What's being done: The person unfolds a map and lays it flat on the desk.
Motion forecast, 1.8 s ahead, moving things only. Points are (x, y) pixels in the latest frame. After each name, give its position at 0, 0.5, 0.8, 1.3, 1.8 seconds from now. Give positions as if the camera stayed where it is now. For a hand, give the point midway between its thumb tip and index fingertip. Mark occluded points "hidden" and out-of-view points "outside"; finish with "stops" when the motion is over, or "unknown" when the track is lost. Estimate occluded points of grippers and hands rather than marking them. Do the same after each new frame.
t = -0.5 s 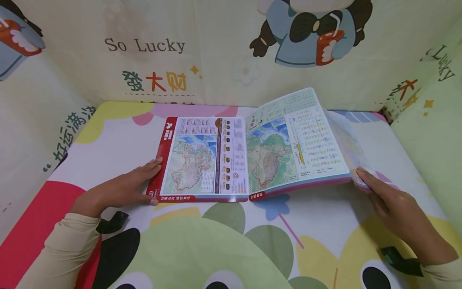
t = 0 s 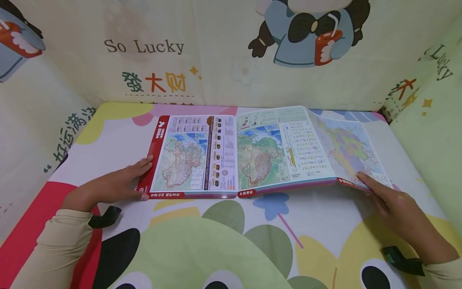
right hand: (366, 184) (363, 190) (363, 194) (359, 197) (360, 198)

